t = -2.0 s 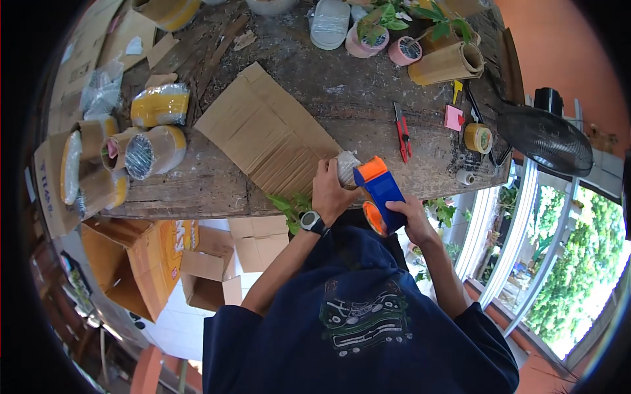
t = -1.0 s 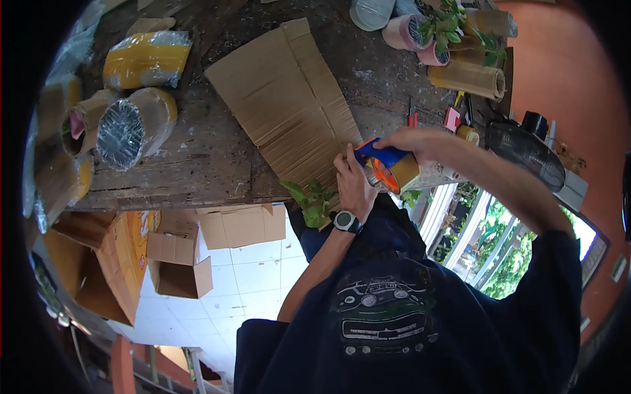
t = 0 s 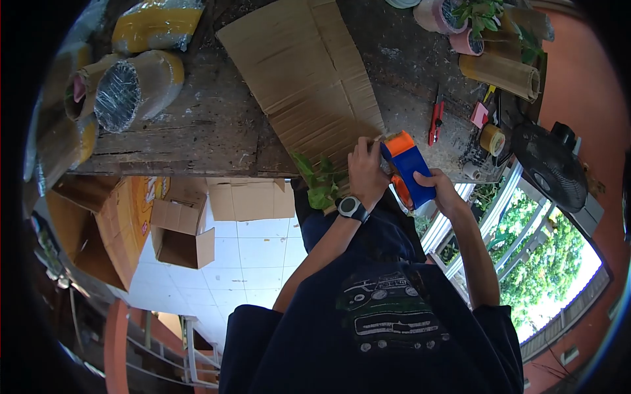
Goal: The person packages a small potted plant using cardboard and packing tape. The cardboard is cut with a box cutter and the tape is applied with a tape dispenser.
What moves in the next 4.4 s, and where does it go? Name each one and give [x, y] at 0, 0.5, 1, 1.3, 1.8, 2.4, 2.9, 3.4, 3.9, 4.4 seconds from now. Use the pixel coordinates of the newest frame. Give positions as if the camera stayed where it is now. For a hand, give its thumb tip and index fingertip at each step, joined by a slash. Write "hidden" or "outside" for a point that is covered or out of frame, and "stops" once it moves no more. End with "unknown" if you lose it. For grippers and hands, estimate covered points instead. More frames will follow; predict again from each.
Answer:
blue and orange tape dispenser: [407, 171] [419, 188] [429, 209] [415, 203] [422, 204] [425, 213] [421, 205] [406, 198] [410, 190] [419, 186]
brown cardboard wrapping sheet: [306, 89] [315, 86] [352, 116] [360, 120] [381, 135] [398, 154] [393, 151] [394, 140] [395, 132] [388, 125]
small green plant in wrapped pot: [330, 178] [345, 169] [395, 160] [392, 159] [399, 157] [407, 167] [398, 167] [391, 165] [390, 164] [401, 149]
left hand: [394, 169]/[381, 143] [395, 169]/[385, 136] [398, 177]/[400, 137] [384, 170]/[402, 132] [382, 169]/[418, 153] [395, 179]/[418, 172] [390, 176]/[414, 162] [385, 171]/[410, 154] [395, 175]/[404, 144] [415, 156]/[402, 137]
right hand: [414, 171]/[407, 181] [422, 194]/[414, 204] [430, 214]/[418, 222] [418, 207]/[406, 211] [426, 208]/[413, 213] [428, 218]/[414, 224] [425, 211]/[410, 217] [409, 206]/[403, 205] [409, 200]/[407, 198] [414, 196]/[411, 198]

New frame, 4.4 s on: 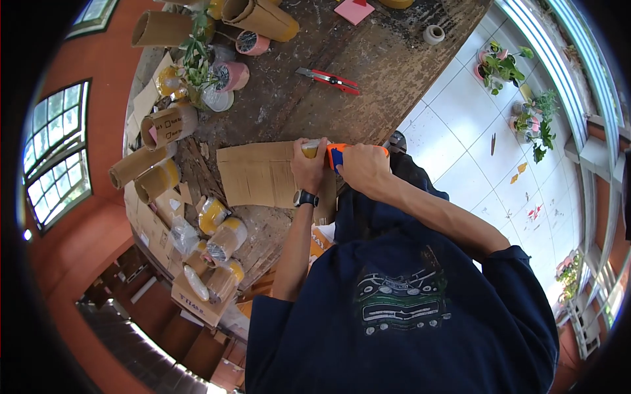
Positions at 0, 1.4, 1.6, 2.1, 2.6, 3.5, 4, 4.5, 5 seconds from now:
blue and orange tape dispenser: [341, 156] [373, 54] stops
brown cardboard wrapping sheet: [265, 174] [252, 184] [255, 184] [260, 184] [296, 175] [208, 229] [226, 205] [241, 197] [240, 173]
small green plant in wrapped pot: [312, 151] hidden hidden [273, 214] [308, 185] hidden hidden hidden hidden
left hand: [324, 140]/[309, 141] [257, 190]/[261, 188] [285, 230]/[295, 230] [307, 182]/[298, 176] [307, 182]/[280, 179] [253, 254]/[253, 220] [257, 230]/[257, 213] [267, 207]/[264, 197] [233, 211]/[238, 192]
right hand: [343, 168]/[354, 166] [301, 163]/[278, 161] [294, 159]/[276, 157] [302, 179]/[268, 173] [306, 183]/[282, 170] [241, 251]/[214, 228] [251, 192]/[244, 186] [274, 201]/[267, 186] [263, 202]/[257, 189]

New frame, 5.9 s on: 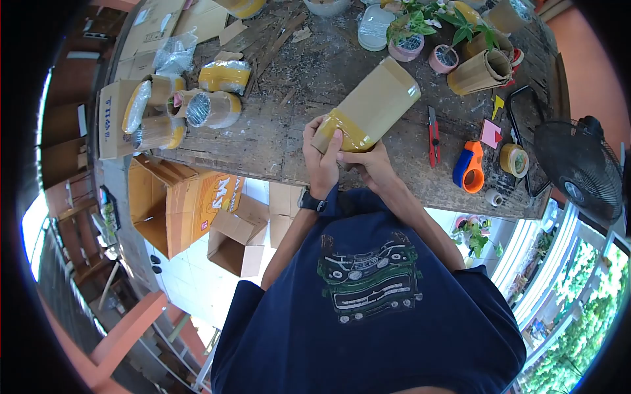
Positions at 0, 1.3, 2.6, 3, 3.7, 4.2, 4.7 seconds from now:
blue and orange tape dispenser: [469, 166] [469, 166] [355, 176] [359, 179] [396, 201] [380, 178] [383, 180]
brown cardboard wrapping sheet: [369, 108] [365, 129] [374, 143] [373, 144] [368, 142] [367, 137] [372, 134]
small green plant in wrapped pot: hidden [382, 90] [403, 120] [406, 119] [392, 104] [391, 100] [390, 99]
left hand: [336, 131]/[325, 117] [345, 154]/[330, 138] [363, 189]/[339, 156] [363, 189]/[342, 156] [354, 180]/[339, 152] [346, 171]/[333, 136] [345, 174]/[369, 149]
right hand: [341, 155]/[346, 132] [401, 151]/[423, 144] [353, 176]/[360, 184] [355, 182]/[367, 191] [394, 206]/[400, 221] [379, 188]/[391, 195] [380, 190]/[394, 197]

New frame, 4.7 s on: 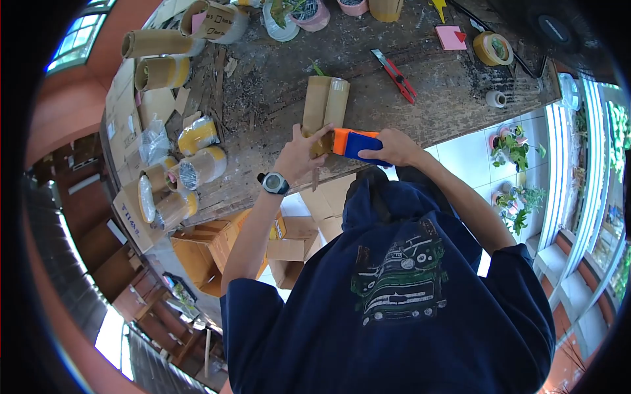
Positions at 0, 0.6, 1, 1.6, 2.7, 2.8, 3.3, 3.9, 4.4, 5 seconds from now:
blue and orange tape dispenser: [359, 146] [365, 155] [370, 155] [344, 142] [308, 141] [318, 141] [282, 140] [291, 136] [286, 151] [264, 164]
brown cardboard wrapping sheet: [324, 110] [325, 112] [324, 112] [310, 106] [287, 109] [284, 111] [269, 108] [257, 110] [262, 119] [226, 144]
small green plant in wrapped pot: [318, 70] [317, 71] [315, 71] [292, 74] [278, 74] [276, 74] [272, 74] [263, 76] [273, 81] [217, 107]
left hand: [323, 159]/[330, 125] [320, 160]/[326, 122] [320, 159]/[324, 123] [319, 128]/[298, 116] [273, 117]/[272, 121] [268, 116]/[268, 120] [257, 121]/[253, 123] [268, 129]/[244, 125] [272, 157]/[243, 123] [251, 175]/[221, 152]
right hand: [360, 157]/[385, 154] [362, 164]/[386, 175] [366, 165]/[393, 171] [343, 152]/[365, 143] [316, 152]/[343, 151] [320, 151]/[346, 148] [288, 148]/[315, 146] [296, 145]/[321, 140] [293, 162]/[316, 158] [273, 177]/[292, 165]

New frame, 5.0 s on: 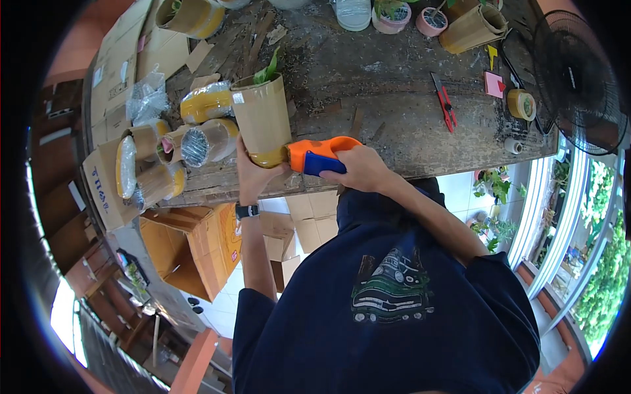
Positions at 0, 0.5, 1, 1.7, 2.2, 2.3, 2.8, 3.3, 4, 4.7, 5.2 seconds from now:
blue and orange tape dispenser: [321, 158] [378, 163] [358, 136] [360, 138] [366, 140] [357, 136] [366, 150] [341, 121] [409, 119] stops
brown cardboard wrapping sheet: [263, 120] [336, 119] [344, 99] [336, 97] [327, 91] [324, 90] [329, 89] [304, 87] [376, 145] [399, 164] [392, 160]
small green plant in wrapped pot: [265, 73] [345, 76] [363, 61] [360, 59] [340, 48] [337, 48] [344, 49] [300, 42] [366, 143] [391, 168] [394, 176]
left hand: [288, 165]/[251, 128] [351, 168]/[326, 124] [338, 151]/[310, 109] [328, 142]/[302, 100] [332, 131]/[299, 90] [325, 131]/[298, 89] [320, 134]/[310, 95] [306, 132]/[294, 102] [401, 174]/[381, 137] stops
right hand: [324, 175]/[341, 165] [384, 179]/[400, 172] [365, 147]/[383, 152] [369, 147]/[383, 155] [371, 146]/[385, 156] [364, 140]/[380, 151] [371, 153]/[388, 161] [339, 132]/[341, 134] [433, 131]/[437, 116] [414, 183]/[402, 176] [417, 192]/[406, 178]

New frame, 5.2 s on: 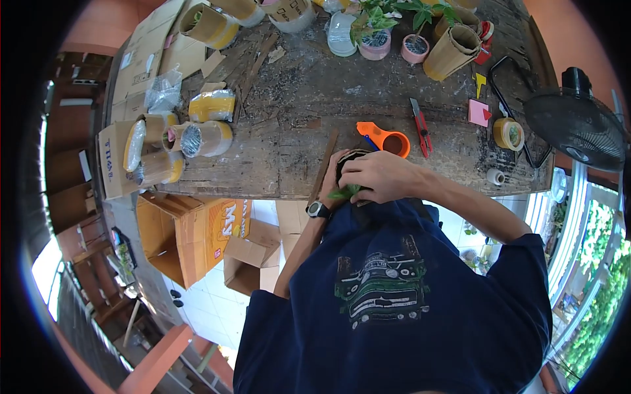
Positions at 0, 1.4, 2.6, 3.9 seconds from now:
brown cardboard wrapping sheet: [353, 174] [357, 175] [367, 179] [481, 65]
small green plant in wrapped pot: [346, 187] [354, 173] [361, 178] [485, 57]
left hand: [363, 186]/[347, 151] [368, 191]/[361, 157] [374, 208]/[372, 157] [406, 122]/[393, 100]
right hand: [358, 201]/[348, 185] [353, 219]/[359, 182] [383, 212]/[400, 160] [459, 70]/[489, 67]

